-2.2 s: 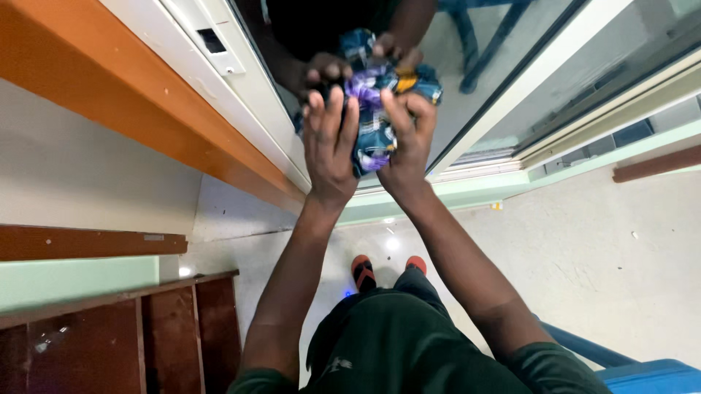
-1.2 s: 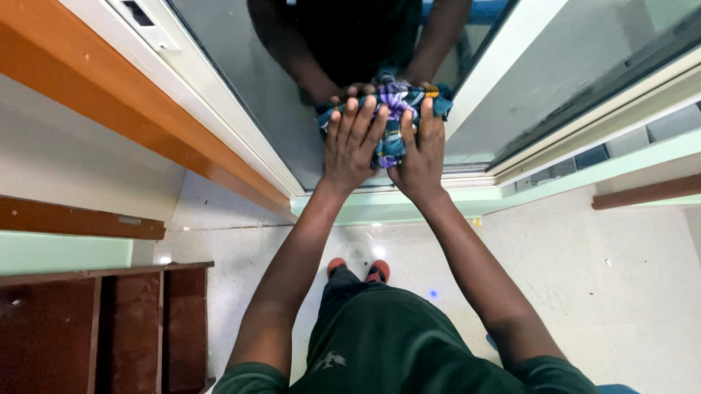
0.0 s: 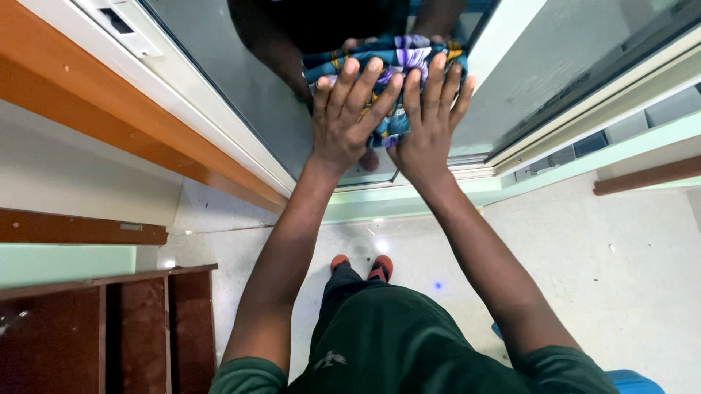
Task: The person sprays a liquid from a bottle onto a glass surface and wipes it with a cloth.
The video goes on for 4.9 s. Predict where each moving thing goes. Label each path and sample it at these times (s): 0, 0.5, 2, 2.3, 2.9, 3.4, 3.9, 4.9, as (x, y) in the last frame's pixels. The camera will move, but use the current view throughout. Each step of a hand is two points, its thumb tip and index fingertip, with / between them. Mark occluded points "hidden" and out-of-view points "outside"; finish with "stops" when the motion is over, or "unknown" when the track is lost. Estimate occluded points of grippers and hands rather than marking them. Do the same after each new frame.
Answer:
teal floral cloth: (386, 90) (328, 67) (359, 144) (406, 86) (393, 102) (387, 141) (361, 174) (305, 176)
left hand: (385, 112)/(399, 81) (329, 89)/(320, 61) (356, 157)/(350, 133) (401, 107)/(407, 78) (385, 118)/(397, 91) (371, 148)/(394, 133) (352, 185)/(371, 171) (291, 189)/(300, 165)
right hand: (385, 110)/(415, 71) (332, 99)/(355, 54) (367, 151)/(359, 131) (401, 104)/(431, 73) (391, 119)/(421, 87) (386, 154)/(406, 131) (352, 186)/(377, 172) (308, 189)/(301, 163)

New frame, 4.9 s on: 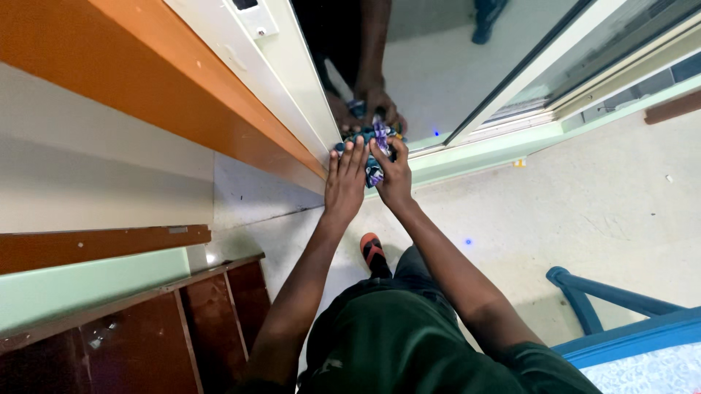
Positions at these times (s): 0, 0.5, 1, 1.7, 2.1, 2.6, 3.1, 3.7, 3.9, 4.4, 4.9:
teal floral cloth: (372, 153) (447, 66) (508, 86) (619, 13) outside outside outside (674, 14) outside outside outside
left hand: (357, 170)/(365, 143) (426, 92)/(443, 55) (498, 94)/(515, 59) (597, 37)/outside outside outside outside (658, 30)/outside outside outside outside
right hand: (376, 167)/(370, 140) (442, 72)/(463, 42) (509, 91)/(536, 56) (618, 19)/outside outside outside outside (670, 29)/outside outside outside outside

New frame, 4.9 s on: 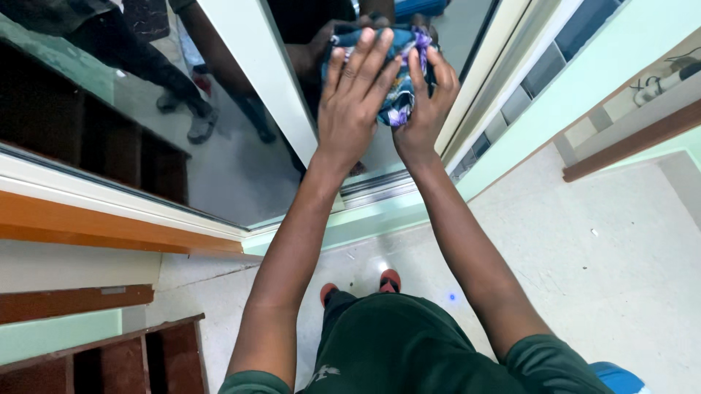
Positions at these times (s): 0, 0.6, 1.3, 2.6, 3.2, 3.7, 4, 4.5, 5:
teal floral cloth: (389, 71) (368, 137) (380, 136) (374, 122) (368, 168) (386, 164) (390, 127) (379, 116) (388, 140)
left hand: (371, 89)/(398, 60) (360, 147)/(370, 118) (364, 146)/(385, 119) (366, 137)/(373, 112) (358, 191)/(362, 164) (379, 187)/(380, 160) (381, 158)/(397, 137) (382, 157)/(377, 111) (377, 161)/(389, 140)
right hand: (394, 83)/(412, 53) (375, 137)/(372, 114) (390, 136)/(388, 116) (372, 130)/(384, 102) (379, 175)/(368, 158) (400, 171)/(403, 155) (398, 137)/(413, 120) (388, 146)/(396, 97) (396, 156)/(396, 136)

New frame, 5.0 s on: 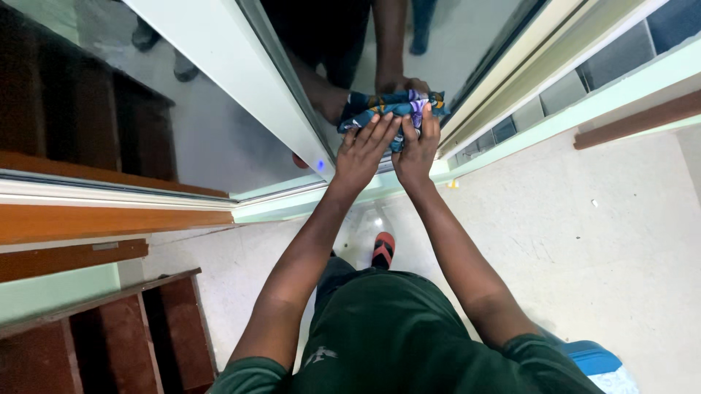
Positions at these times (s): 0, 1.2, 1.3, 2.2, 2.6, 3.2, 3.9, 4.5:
teal floral cloth: (394, 118) (376, 152) (362, 157) (361, 148) (407, 142) (475, 118) (509, 76) (573, 27)
left hand: (380, 142)/(397, 120) (371, 174)/(380, 157) (363, 177)/(371, 155) (370, 178)/(353, 152) (415, 176)/(402, 143) (442, 145)/(471, 106) (486, 107)/(517, 68) (536, 52)/(581, 3)
right hand: (402, 135)/(405, 115) (366, 156)/(384, 144) (359, 162)/(374, 149) (375, 159)/(359, 149) (426, 153)/(412, 136) (471, 137)/(484, 110) (498, 115)/(535, 68) (551, 58)/outside

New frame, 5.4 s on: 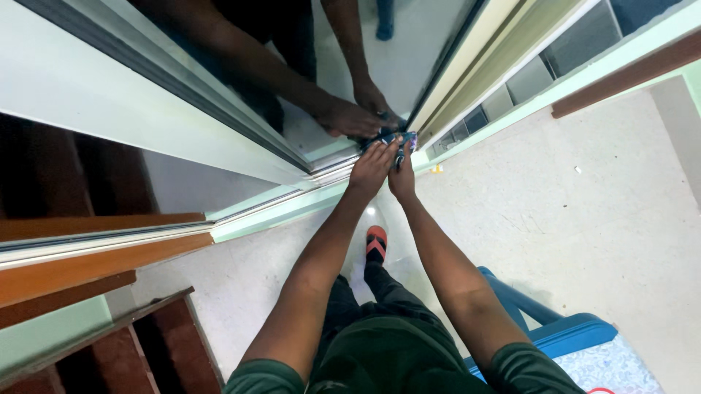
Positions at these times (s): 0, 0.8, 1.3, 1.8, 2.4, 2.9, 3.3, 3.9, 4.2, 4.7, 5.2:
teal floral cloth: (394, 147) (320, 164) (341, 169) (394, 140) (440, 29) (416, 77) (342, 55) (417, 27) outside (318, 105) (364, 76)
left hand: (388, 160)/(396, 139) (340, 197)/(319, 176) (358, 193)/(339, 165) (399, 173)/(387, 141) (425, 93)/(439, 29) (384, 107)/(406, 68) (344, 98)/(346, 55) (393, 62)/outside (396, 1)/outside (336, 127)/(301, 108) (368, 105)/(364, 74)
right hand: (390, 156)/(410, 134) (328, 182)/(314, 163) (355, 180)/(343, 168) (411, 149)/(404, 132) (457, 48)/outside (421, 101)/(435, 58) (354, 74)/(351, 32) (390, 34)/outside outside (319, 127)/(315, 110) (365, 91)/(384, 59)

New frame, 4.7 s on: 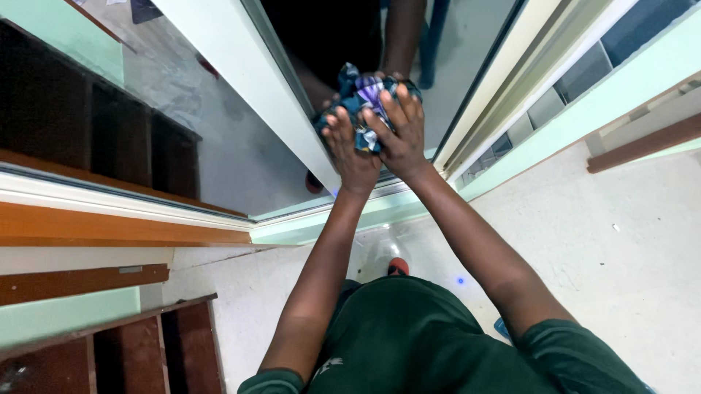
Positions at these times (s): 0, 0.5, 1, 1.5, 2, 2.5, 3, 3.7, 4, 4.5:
teal floral cloth: (368, 113) (408, 92) (465, 51) (441, 123) (470, 113) (442, 127) (293, 108) (299, 114) (324, 179) (294, 109)
left hand: (379, 135)/(354, 114) (408, 117)/(409, 90) (444, 84)/(460, 65) (430, 146)/(445, 130) (449, 137)/(469, 115) (425, 151)/(441, 127) (307, 146)/(302, 117) (278, 135)/(274, 109) (313, 190)/(325, 171) (294, 139)/(289, 117)
right hand: (366, 131)/(366, 114) (407, 104)/(425, 78) (448, 66)/(489, 35) (453, 139)/(457, 118) (454, 130)/(482, 106) (429, 146)/(448, 125) (319, 134)/(325, 85) (297, 119)/(316, 76) (320, 175)/(331, 151) (289, 128)/(322, 96)

